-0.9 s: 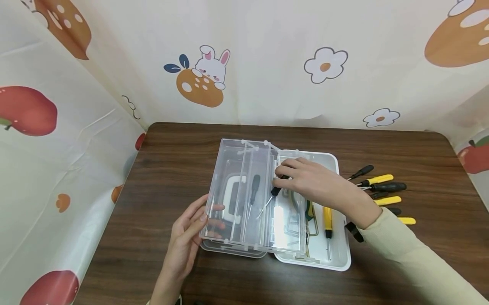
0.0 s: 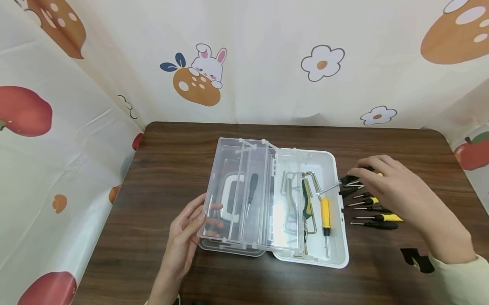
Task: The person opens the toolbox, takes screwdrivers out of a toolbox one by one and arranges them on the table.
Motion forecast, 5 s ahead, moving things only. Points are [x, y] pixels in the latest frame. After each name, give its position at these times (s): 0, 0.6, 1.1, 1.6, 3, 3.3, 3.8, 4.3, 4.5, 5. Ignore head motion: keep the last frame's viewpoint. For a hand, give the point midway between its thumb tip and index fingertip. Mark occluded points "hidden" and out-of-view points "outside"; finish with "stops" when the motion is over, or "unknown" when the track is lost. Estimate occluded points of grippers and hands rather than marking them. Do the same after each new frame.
black-handled screwdriver: [346, 180] [379, 205] [388, 210] [389, 212] [398, 213] stops
yellow-handled screwdriver: [326, 224] [326, 224] [326, 224] [326, 224] [326, 224] [326, 224] [326, 225] [327, 222] [327, 219] [346, 203]
right hand: [354, 180] [388, 202] [405, 211] [407, 215] [318, 217] [320, 221] [323, 222] [322, 220] [327, 215] [362, 200]

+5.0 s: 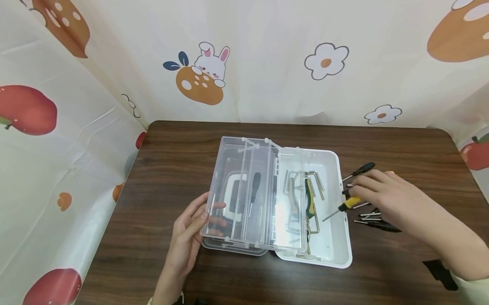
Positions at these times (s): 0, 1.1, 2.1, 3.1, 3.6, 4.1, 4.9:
yellow-handled screwdriver: [350, 203] [391, 209] [397, 209] stops
right hand: [366, 200] [411, 209] [385, 206] [344, 230] [343, 232] [345, 233] [350, 234]

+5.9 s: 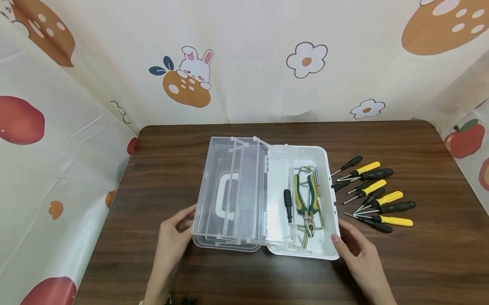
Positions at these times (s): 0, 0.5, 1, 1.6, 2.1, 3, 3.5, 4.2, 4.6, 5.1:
small black-handled screwdriver: [288, 205] [288, 205] [288, 205] [289, 212] [288, 213] [285, 211] [309, 191] [364, 183] stops
left hand: [200, 215] [198, 213] [190, 205] [198, 207] stops
right hand: [333, 226] [332, 226] [323, 206] [287, 210] [285, 211] [288, 208] [321, 190] [378, 183] [376, 182] [371, 182]

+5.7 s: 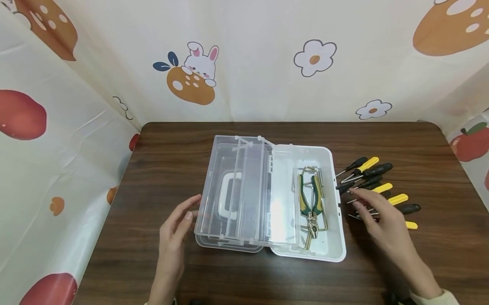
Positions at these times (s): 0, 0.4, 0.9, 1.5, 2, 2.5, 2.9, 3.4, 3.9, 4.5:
white plastic toolbox with clear lid: [270, 200] [270, 200] [270, 200] [260, 195] [257, 190] [260, 191] [267, 189] [268, 190] [264, 189] [264, 184]
left hand: [193, 206] [194, 210] [203, 213] [188, 197] [191, 176] [223, 181] [250, 201] [255, 209] [272, 226] [275, 235]
right hand: [356, 199] [344, 215] [342, 220] [329, 225] [313, 233] [300, 239] [291, 239] [323, 194] [314, 142] [315, 159]

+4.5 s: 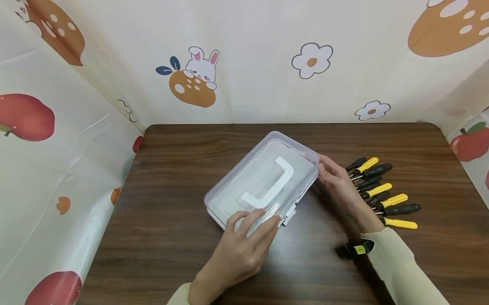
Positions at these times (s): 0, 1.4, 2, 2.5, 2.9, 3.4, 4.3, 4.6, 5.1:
white plastic toolbox with clear lid: [264, 184] [264, 159] stops
left hand: [273, 233] [239, 174] [238, 166] stops
right hand: [314, 159] [314, 166] [318, 179] [280, 193] [271, 202] [265, 187] [267, 192] [270, 194] [264, 180]

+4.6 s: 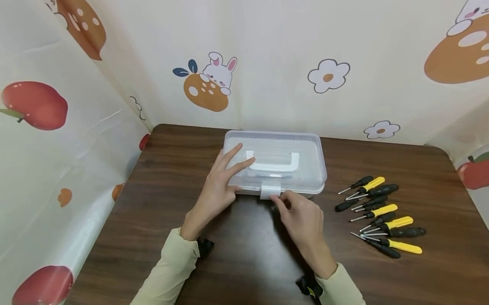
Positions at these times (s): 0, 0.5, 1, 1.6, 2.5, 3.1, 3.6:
right hand: [276, 203] [273, 189] [278, 186] [277, 186] [277, 184] [286, 181] [297, 174]

